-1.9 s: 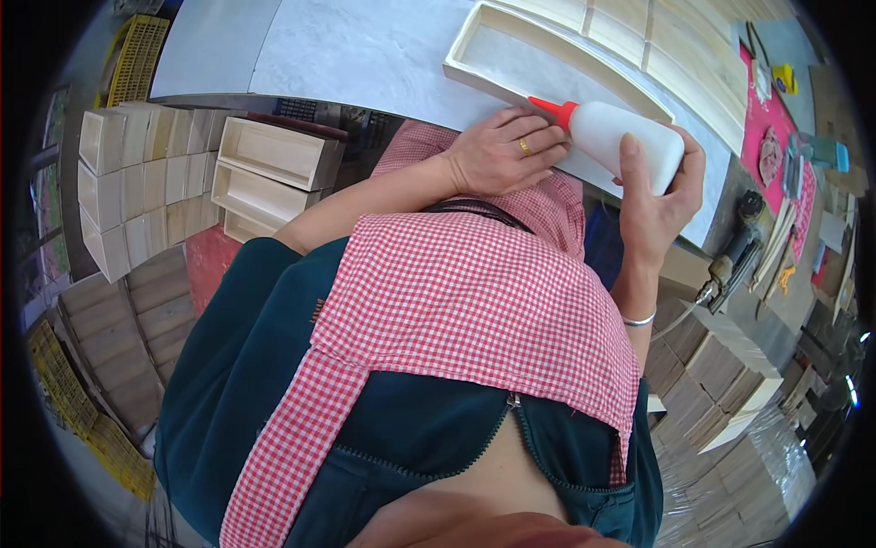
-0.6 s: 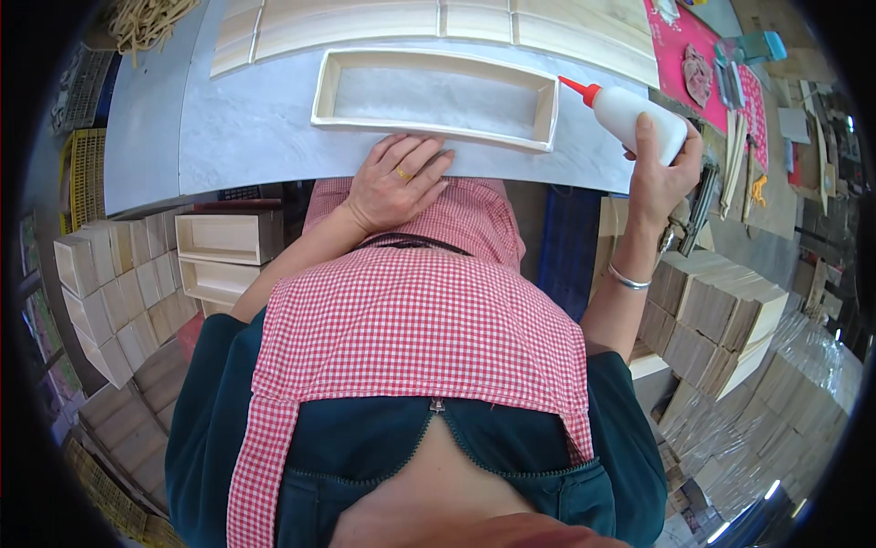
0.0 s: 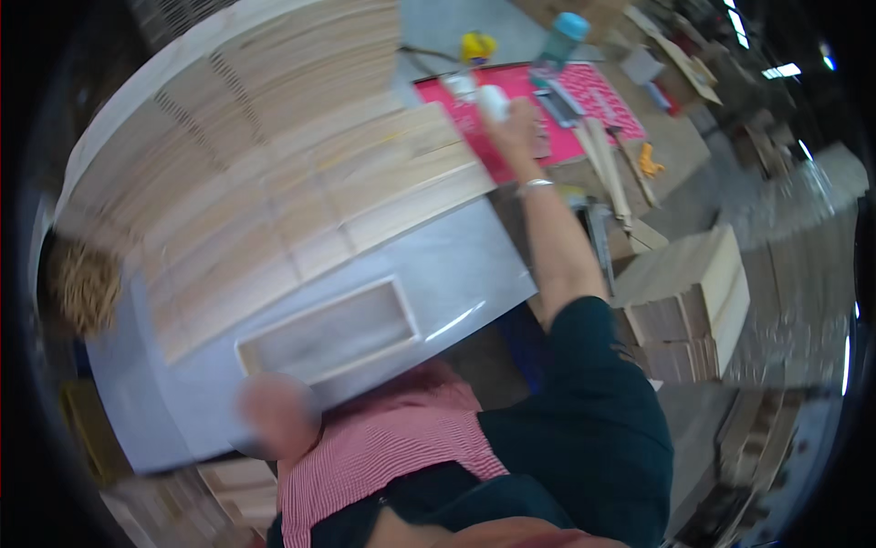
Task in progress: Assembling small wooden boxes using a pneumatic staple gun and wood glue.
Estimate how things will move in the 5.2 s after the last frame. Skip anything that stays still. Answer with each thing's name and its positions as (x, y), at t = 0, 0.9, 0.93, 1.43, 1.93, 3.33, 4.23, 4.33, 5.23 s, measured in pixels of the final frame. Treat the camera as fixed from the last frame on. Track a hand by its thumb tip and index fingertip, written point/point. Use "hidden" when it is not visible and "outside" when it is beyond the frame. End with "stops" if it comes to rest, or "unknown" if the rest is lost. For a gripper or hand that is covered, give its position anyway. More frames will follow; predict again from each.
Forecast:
rectangular wooden box frame: (328, 333) (328, 333) (328, 333) (328, 333) (328, 333) (335, 347) (342, 345) (342, 348) (353, 342)
thin wooden base panel: (714, 267) (728, 309) (729, 308) (732, 299) (696, 159) (319, 325) (323, 329) stops
left hand: (293, 397)/(298, 388) (218, 369)/(210, 346) (218, 370)/(210, 348) (227, 378)/(216, 358) (220, 369)/(205, 340) (270, 376)/(257, 364) (266, 382)/(254, 370) (264, 380)/(253, 370) (316, 358)/(254, 369)
right hand: (484, 113)/(508, 113) (747, 328)/(738, 336) (746, 333)/(737, 341) (715, 306)/(724, 324) (677, 284)/(714, 238) (409, 316)/(363, 279) (449, 319)/(445, 303) (443, 322)/(443, 315) (440, 313)/(442, 313)

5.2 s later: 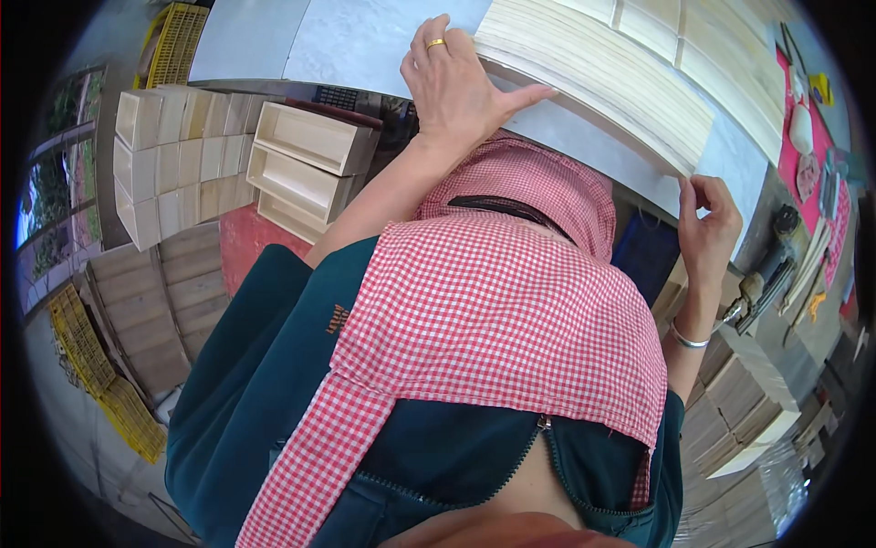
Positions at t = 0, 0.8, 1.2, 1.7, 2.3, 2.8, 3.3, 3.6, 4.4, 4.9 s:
thin wooden base panel: (595, 79) (627, 85) (627, 85) (627, 85) (627, 85) (618, 83) (620, 78) (650, 101) (592, 63) (585, 66)
crumpled pink rag: (806, 177) (806, 177) (802, 191) (782, 156) (815, 183) stops
pneumatic staple gun: (771, 260) (771, 260) (771, 260) (771, 260) (771, 260) (771, 260) (771, 260) (771, 260) (771, 260) (779, 245)
left hand: (542, 92)/(465, 42) (422, 59)/(429, 28) (544, 28)/outside (798, 157)/(793, 127) (440, 49)/(423, 17) (456, 66)/(449, 55) (464, 73)/(444, 59) (620, 149)/(621, 101) (650, 151)/(661, 122) (660, 150)/(668, 117)
right hand: (686, 186)/(688, 188) (735, 178)/(748, 162) (798, 165)/(802, 156) (811, 159)/(819, 147) (767, 181)/(773, 168) (680, 183)/(684, 184) (688, 177)/(687, 172) (714, 132)/(717, 122) (700, 120)/(702, 120) (762, 250)/(776, 267)

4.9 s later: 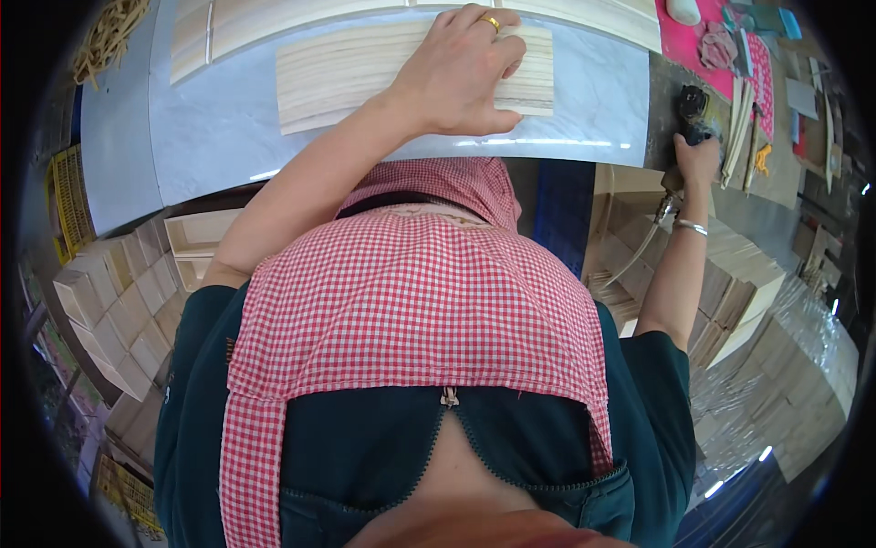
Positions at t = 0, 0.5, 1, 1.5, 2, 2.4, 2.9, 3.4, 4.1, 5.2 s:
thin wooden base panel: (383, 74) (378, 74) (378, 78) (378, 77) (379, 76) (381, 78) (386, 80) (381, 80) (474, 74) (423, 78)
pneumatic staple gun: (695, 121) (675, 160) (622, 172) (630, 143) (624, 125) (626, 124) (633, 75) (620, 50) (601, 151) (505, 154)
left hand: (507, 104)/(500, 69) (524, 110)/(519, 59) (525, 97)/(519, 46) (526, 109)/(525, 60) (528, 110)/(524, 62) (529, 109)/(525, 61) (522, 102)/(523, 57) (520, 109)/(520, 55) (421, 122)/(412, 73) (398, 127)/(401, 67)
right hand: (678, 133)/(701, 142) (660, 174)/(669, 176) (605, 189)/(617, 191) (609, 165)/(623, 163) (608, 150)/(621, 147) (605, 142)/(617, 149) (622, 101)/(633, 108) (614, 80)/(627, 93) (595, 180)/(614, 170) (497, 195)/(522, 192)

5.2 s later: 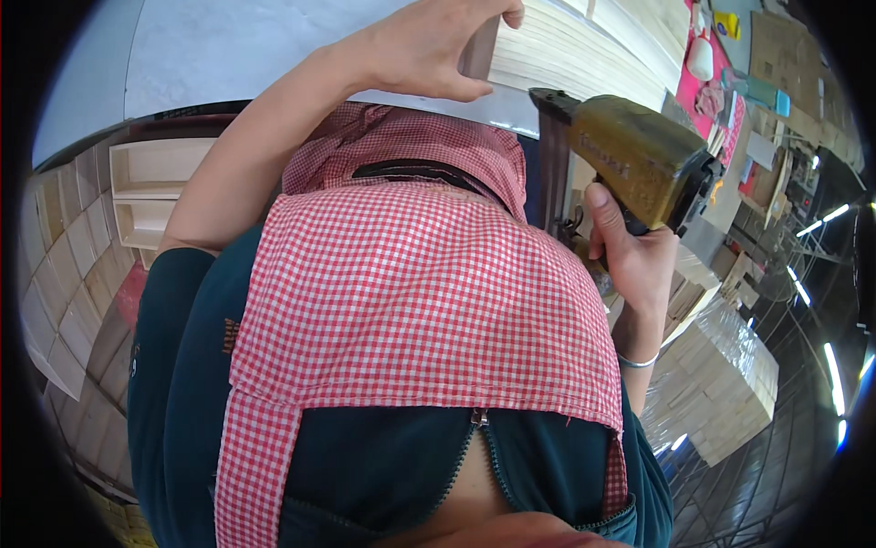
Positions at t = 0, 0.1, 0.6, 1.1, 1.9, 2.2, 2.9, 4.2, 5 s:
rectangular wooden box frame: (479, 49) (482, 48) (489, 53) (494, 47) (489, 50) (490, 50) hidden outside (119, 270)
thin wooden base panel: (561, 62) (559, 58) (556, 58) (537, 30) (516, 43) (520, 44) (573, 67) outside (141, 156)
pneumatic staple gun: (627, 159) (612, 152) (591, 145) (591, 79) (599, 0) outside (684, 69) (698, 153) (670, 142)
left hand: (480, 88)/(506, 33) (479, 85)/(506, 31) (488, 82)/(521, 6) (497, 85)/outside (503, 64)/outside (499, 73)/outside (532, 95)/(542, 50) outside (159, 206)/(148, 187)
right hand: (594, 185)/(599, 186) (579, 185)/(590, 175) (553, 182)/(573, 169) (570, 134)/(590, 127) (601, 77)/(615, 85) (601, 69)/(616, 75) (670, 105)/(673, 119) (673, 168)/(684, 165) (681, 137)/(676, 141)

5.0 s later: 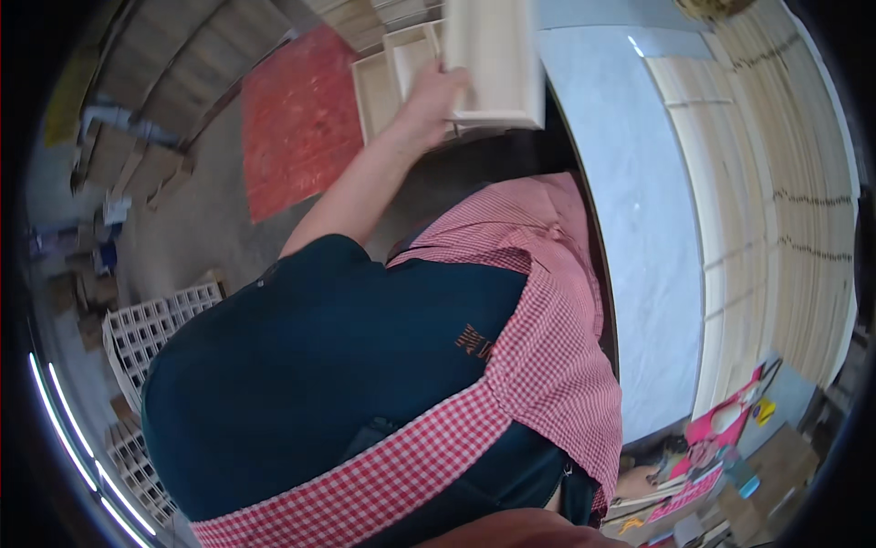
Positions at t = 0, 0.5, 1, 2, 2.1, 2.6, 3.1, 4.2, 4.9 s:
rectangular wooden box frame: (493, 62) (319, 99) (444, 66) stops
thin wooden base panel: (495, 58) (366, 102) hidden hidden hidden hidden hidden hidden hidden
folding wooden box frame strip: hidden hidden hidden (749, 261) (737, 251) (673, 257) (677, 260) (681, 262) (684, 275)
left hand: (457, 83)/(460, 67) (348, 135)/(350, 125) (338, 125)/(343, 127) (639, 101)/(662, 108) (656, 132)/(683, 140) (678, 182)/(684, 173) (626, 205)/(678, 195) (623, 206)/(678, 202) (624, 214)/(682, 204)
right hand: (666, 463)/(657, 464) (693, 437)/(688, 446) (687, 367)/(705, 361) (695, 361)/(712, 353) (686, 329)/(701, 320) (652, 279)/(664, 285) (654, 281)/(666, 287) (632, 227)/(639, 197) (645, 446)/(647, 460)

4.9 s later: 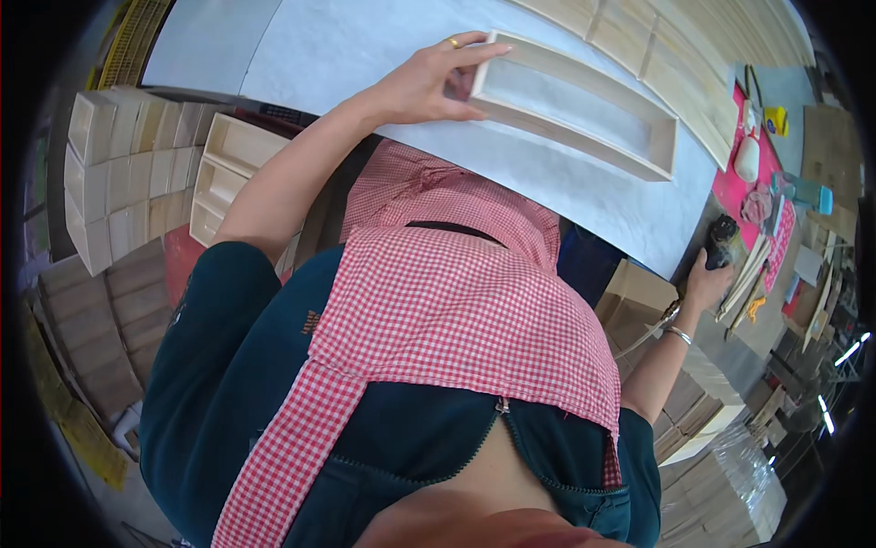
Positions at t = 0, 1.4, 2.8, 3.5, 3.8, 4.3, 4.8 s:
crumpled pink rag: (757, 207) (757, 207) (757, 207) (757, 207) (757, 207) (749, 195) (564, 100)
pneumatic staple gun: (719, 244) (622, 221) (609, 216) (714, 252) (719, 247) (713, 253) (713, 253)
folding wooden box frame strip: (575, 105) (617, 108) (606, 82) (502, 54) (438, 39) (423, 49) (298, 66)
left hand: (468, 116)/(503, 53) (544, 141)/(539, 74) (549, 107)/(530, 57) (377, 22)/(410, 76) (317, 31)/(345, 74) (303, 38)/(316, 50) (253, 35)/(272, 45)
right hand: (707, 252)/(720, 260) (576, 244)/(608, 222) (555, 248)/(599, 235) (694, 268)/(712, 268) (709, 261)/(718, 262) (724, 163)/(726, 158) (562, 137)/(551, 110)

